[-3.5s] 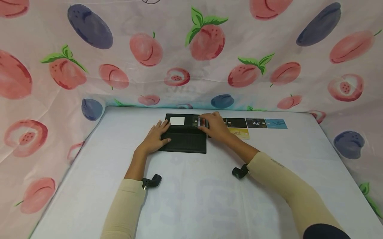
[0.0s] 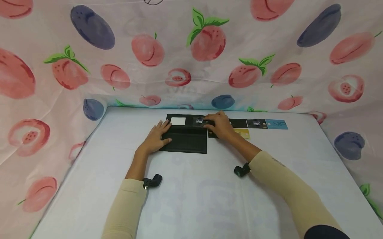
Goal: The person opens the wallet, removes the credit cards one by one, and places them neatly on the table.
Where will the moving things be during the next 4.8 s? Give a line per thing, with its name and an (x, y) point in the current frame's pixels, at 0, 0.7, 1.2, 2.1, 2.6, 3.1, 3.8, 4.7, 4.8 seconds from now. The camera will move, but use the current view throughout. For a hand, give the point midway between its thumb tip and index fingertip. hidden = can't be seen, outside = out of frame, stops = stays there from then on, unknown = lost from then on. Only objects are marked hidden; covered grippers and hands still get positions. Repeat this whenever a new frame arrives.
black VIP card: (202, 122) (205, 123) (207, 124) (211, 124) (216, 125) (221, 127) (227, 128) (237, 129) (237, 130)
right hand: (205, 122) (209, 123) (212, 124) (217, 125) (221, 126) (226, 128) (232, 129) (242, 130) (244, 130)

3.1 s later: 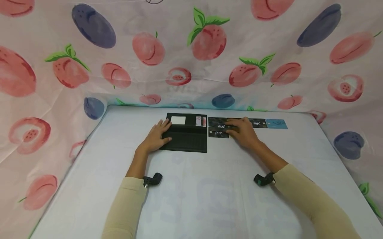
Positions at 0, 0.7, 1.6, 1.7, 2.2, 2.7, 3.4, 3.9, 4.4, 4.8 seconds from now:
black VIP card: (221, 126) (227, 127) (237, 128) (237, 129) (242, 131) (244, 131) (251, 132) (255, 133) (258, 133) (260, 134)
right hand: (226, 127) (232, 128) (242, 129) (244, 130) (247, 131) (250, 131) (257, 133) (261, 133) (264, 134) (265, 135)

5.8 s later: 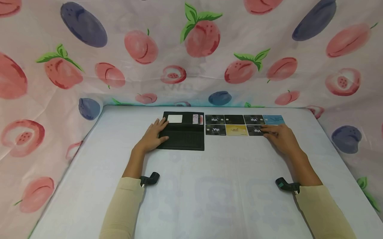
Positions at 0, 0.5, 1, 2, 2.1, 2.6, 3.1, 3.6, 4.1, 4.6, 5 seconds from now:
right hand: (263, 132) (263, 132) (263, 132) (255, 129) (251, 130) (238, 128) (223, 124) (207, 122) (196, 120) stops

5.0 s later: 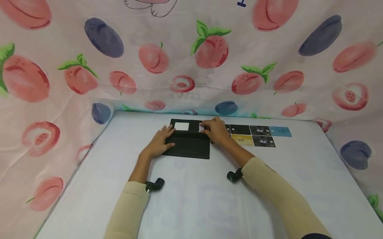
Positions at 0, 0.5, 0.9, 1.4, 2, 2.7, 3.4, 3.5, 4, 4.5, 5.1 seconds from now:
pale pink card: (202, 127) (204, 127) (204, 128) (205, 128) (206, 127) (207, 128) (210, 128) (210, 128) (215, 129) (219, 130) (229, 133)
right hand: (201, 128) (204, 128) (204, 128) (206, 128) (207, 128) (209, 128) (215, 129) (216, 129) (220, 130) (224, 131) (235, 134)

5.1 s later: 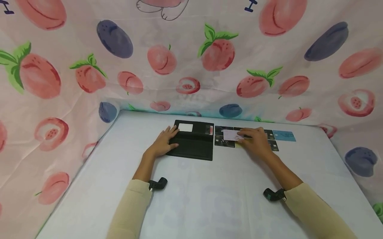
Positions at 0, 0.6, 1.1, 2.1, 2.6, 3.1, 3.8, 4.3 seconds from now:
pale pink card: (233, 135) (239, 137) (246, 137) (263, 140) (271, 142) (280, 144) (285, 145) (286, 146)
right hand: (239, 137) (245, 139) (253, 139) (269, 141) (278, 143) (286, 145) (292, 147) (294, 147)

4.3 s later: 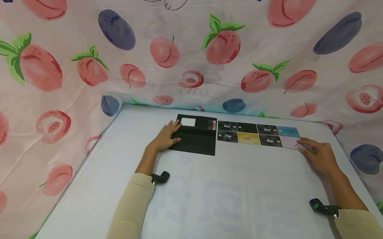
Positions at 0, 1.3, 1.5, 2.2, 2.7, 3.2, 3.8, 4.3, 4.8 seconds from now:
right hand: (299, 144) (299, 143) (299, 142) (299, 141) (282, 136) (262, 131) (239, 128) (227, 125) (219, 125)

